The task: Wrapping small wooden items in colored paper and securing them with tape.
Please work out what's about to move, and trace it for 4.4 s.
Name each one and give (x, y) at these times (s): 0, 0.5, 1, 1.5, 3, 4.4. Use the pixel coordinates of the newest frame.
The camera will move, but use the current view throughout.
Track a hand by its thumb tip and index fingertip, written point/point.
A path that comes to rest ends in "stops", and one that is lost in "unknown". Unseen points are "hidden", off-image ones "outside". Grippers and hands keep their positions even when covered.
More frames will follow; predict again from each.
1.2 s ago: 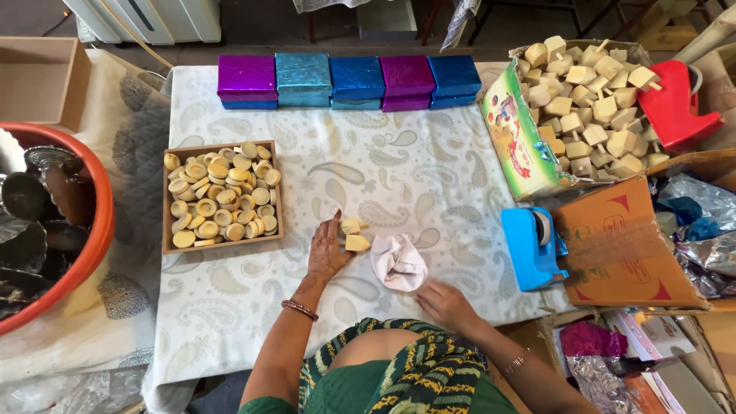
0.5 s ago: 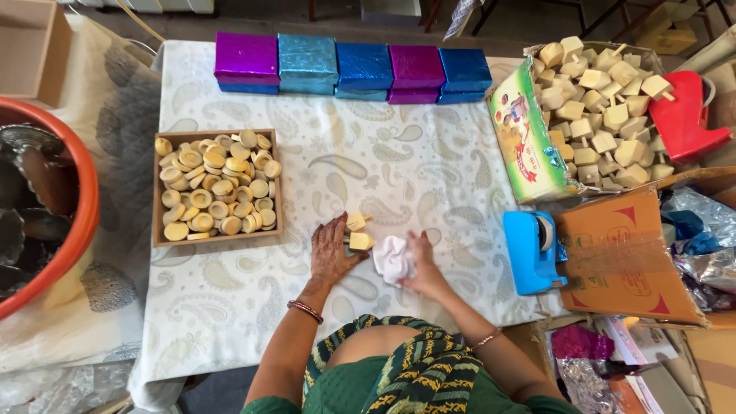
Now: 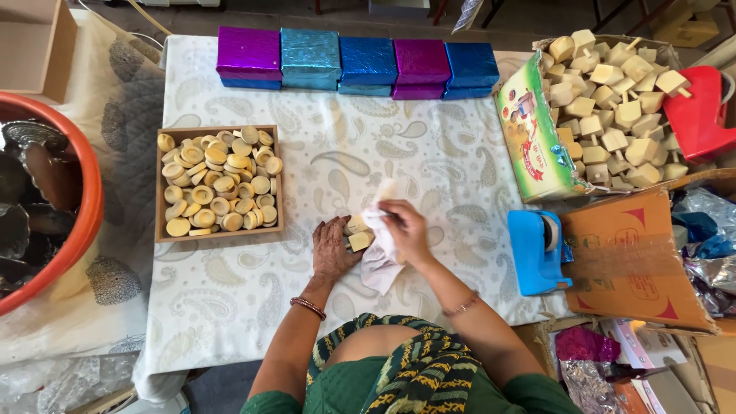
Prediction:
white cloth: (381, 244) (375, 228) (393, 223) (347, 220) (352, 223) (361, 229)
left hand: (368, 246)/(348, 217) (358, 253)/(345, 219) (366, 249)/(345, 213) (358, 249)/(340, 219) (348, 238)/(343, 218) (297, 368)/(308, 348)
right hand: (383, 217)/(381, 206) (351, 269)/(352, 234) (395, 246)/(394, 239) (340, 221)/(338, 203) (357, 216)/(344, 200) (375, 236)/(347, 221)

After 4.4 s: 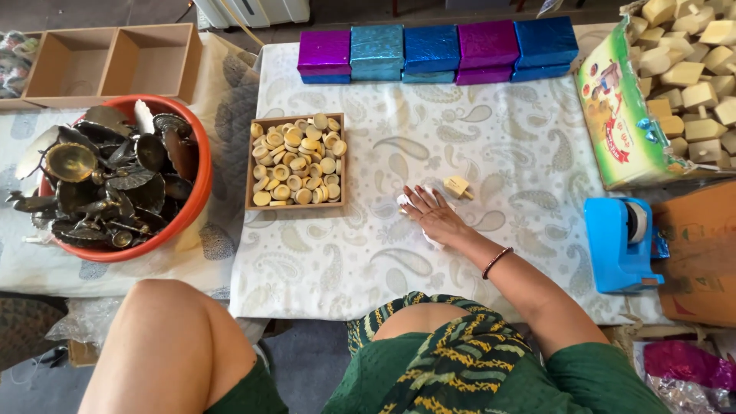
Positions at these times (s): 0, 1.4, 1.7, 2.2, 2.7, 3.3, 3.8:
white cloth: (419, 209) (422, 218) (420, 206) (417, 223) (394, 193) (398, 202) (404, 217)
wooden spinning top: hidden (411, 219) (415, 215) (409, 205) hidden hidden (397, 208)
left hand: (336, 305)/(348, 293) (471, 341)/(478, 335) (413, 252)/(413, 245) (406, 222)/(401, 183) (393, 222)/(392, 200) (400, 220)/(402, 201) (402, 221)/(398, 200)
right hand: (431, 217)/(404, 201) (416, 229)/(411, 217) (433, 212)/(417, 206) (410, 216)/(414, 203) (390, 223)/(384, 195) (407, 206)/(401, 183) (400, 193)/(412, 192)

